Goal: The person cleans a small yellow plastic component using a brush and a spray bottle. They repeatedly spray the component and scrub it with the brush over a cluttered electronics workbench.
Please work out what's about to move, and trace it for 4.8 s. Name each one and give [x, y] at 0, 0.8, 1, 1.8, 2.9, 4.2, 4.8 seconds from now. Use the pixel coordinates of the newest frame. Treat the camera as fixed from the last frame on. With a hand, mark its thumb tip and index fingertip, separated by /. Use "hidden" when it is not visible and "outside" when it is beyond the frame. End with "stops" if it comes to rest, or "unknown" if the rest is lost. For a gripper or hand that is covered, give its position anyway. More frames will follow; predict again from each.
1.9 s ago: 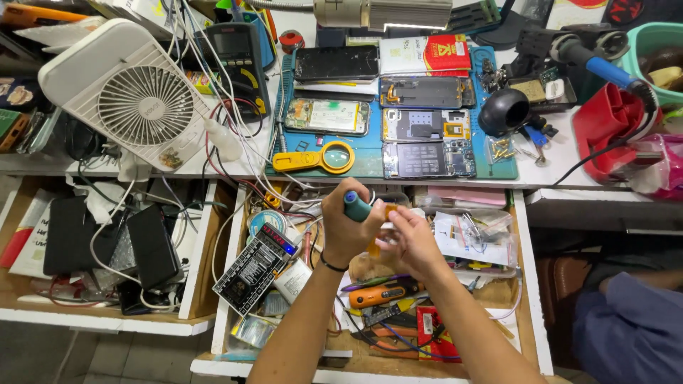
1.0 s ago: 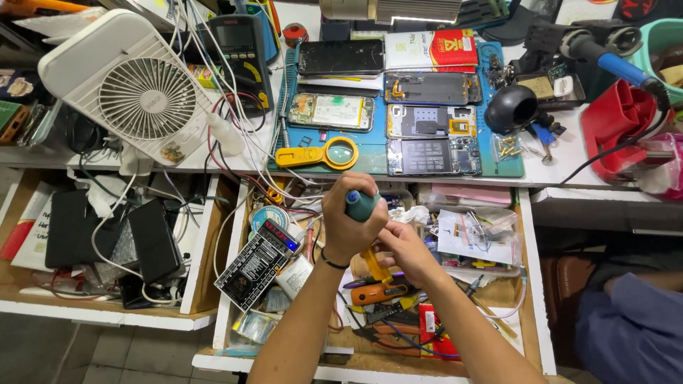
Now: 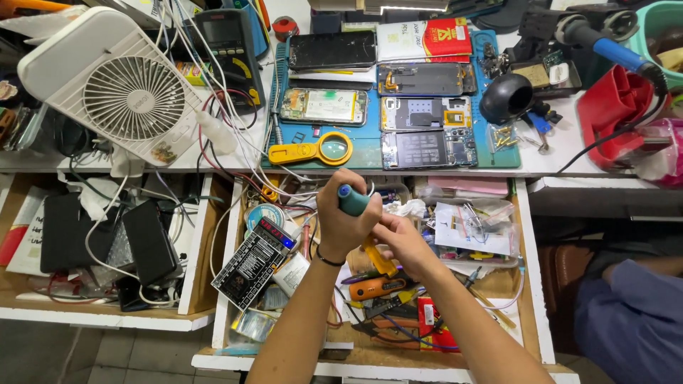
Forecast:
teal handheld tool with blue cap: [353, 201] [361, 207] [355, 204] [387, 213] [383, 215] [361, 207] [358, 202]
small yellow plastic strip component: [378, 257] [384, 248] [381, 242] [414, 200] hidden [387, 258] [381, 234]
left hand: [376, 192]/[361, 196] [390, 200]/[374, 201] [379, 199]/[365, 201] [416, 212]/[401, 210] [410, 217]/[397, 213] [381, 202]/[371, 202] [382, 197]/[371, 190]
right hand: [363, 225]/[357, 222] [374, 218]/[367, 207] [377, 219]/[366, 210] [415, 203]/[399, 195] [413, 207]/[396, 196] [369, 240]/[374, 252] [372, 245]/[363, 249]

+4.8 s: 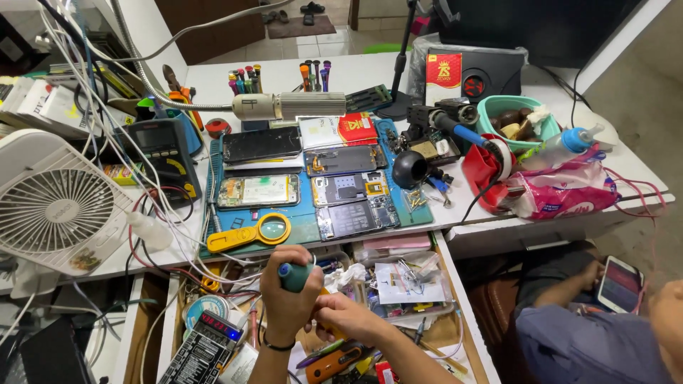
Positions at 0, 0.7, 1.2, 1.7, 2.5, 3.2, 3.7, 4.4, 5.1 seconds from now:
teal handheld tool with blue cap: [293, 276] [314, 283] [322, 282] [296, 281] [281, 275] [321, 282] [317, 285] [294, 277] [317, 289]
small yellow plastic strip component: [324, 304] [346, 277] hidden hidden [322, 293] [346, 272] [340, 275] [343, 275] [347, 276]
left hand: [315, 268]/[304, 264] [335, 276]/[323, 284] [349, 275]/[337, 276] [315, 265]/[304, 276] [301, 263]/[290, 273] [345, 275]/[332, 274] [338, 278]/[328, 288] [318, 264]/[304, 269] [341, 278]/[329, 283]
right hand: [317, 316]/[308, 323] [352, 270]/[340, 256] [348, 275]/[337, 262] [318, 311]/[317, 327] [319, 318]/[319, 328] [353, 264]/[341, 253] [344, 274]/[329, 261] [315, 315]/[314, 330] [352, 268]/[346, 266]

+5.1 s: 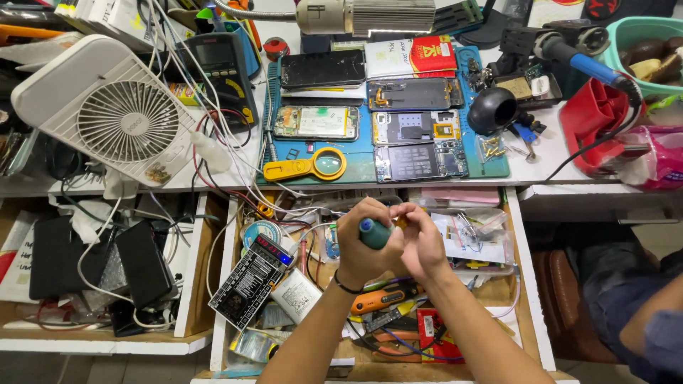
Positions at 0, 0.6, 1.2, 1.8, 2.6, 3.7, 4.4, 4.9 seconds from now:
teal handheld tool with blue cap: [374, 233] [369, 229] [349, 220] [350, 217] [378, 234] [381, 231] [381, 234] [375, 232]
small yellow plastic strip component: [401, 222] [396, 238] [388, 241] [379, 244] [403, 222] stops
left hand: [402, 225]/[388, 228] [390, 222]/[376, 231] [370, 208]/[358, 222] [377, 207]/[362, 208] [403, 227]/[389, 228] [404, 223]/[393, 223] [405, 227]/[392, 231] [397, 226]/[385, 236]
right hand: [408, 214]/[402, 211] [404, 217]/[395, 211] [366, 256]/[366, 270] [369, 257]/[360, 269] [410, 214]/[401, 206] [412, 212]/[403, 203] [413, 211]/[402, 204] [407, 214]/[397, 207]

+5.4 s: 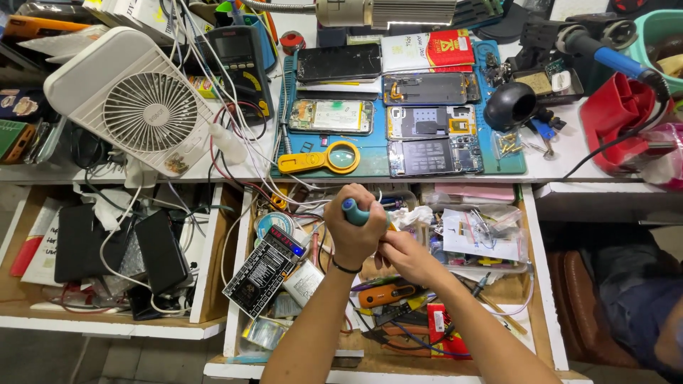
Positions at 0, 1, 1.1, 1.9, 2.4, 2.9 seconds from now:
teal handheld tool with blue cap: [355, 212] [392, 224] [395, 225] [349, 216] [347, 213] [337, 205]
small yellow plastic strip component: [390, 233] [411, 211] [411, 211] [391, 250] [390, 257] [405, 238]
left hand: [376, 200]/[362, 215] [413, 219]/[402, 229] [419, 223]/[405, 225] [375, 203]/[359, 216] [372, 202]/[356, 215] [361, 192]/[346, 204]
right hand: [380, 247]/[377, 261] [412, 215]/[407, 202] [412, 215]/[407, 203] [383, 257]/[382, 264] [383, 263]/[381, 272] [403, 245]/[402, 251]

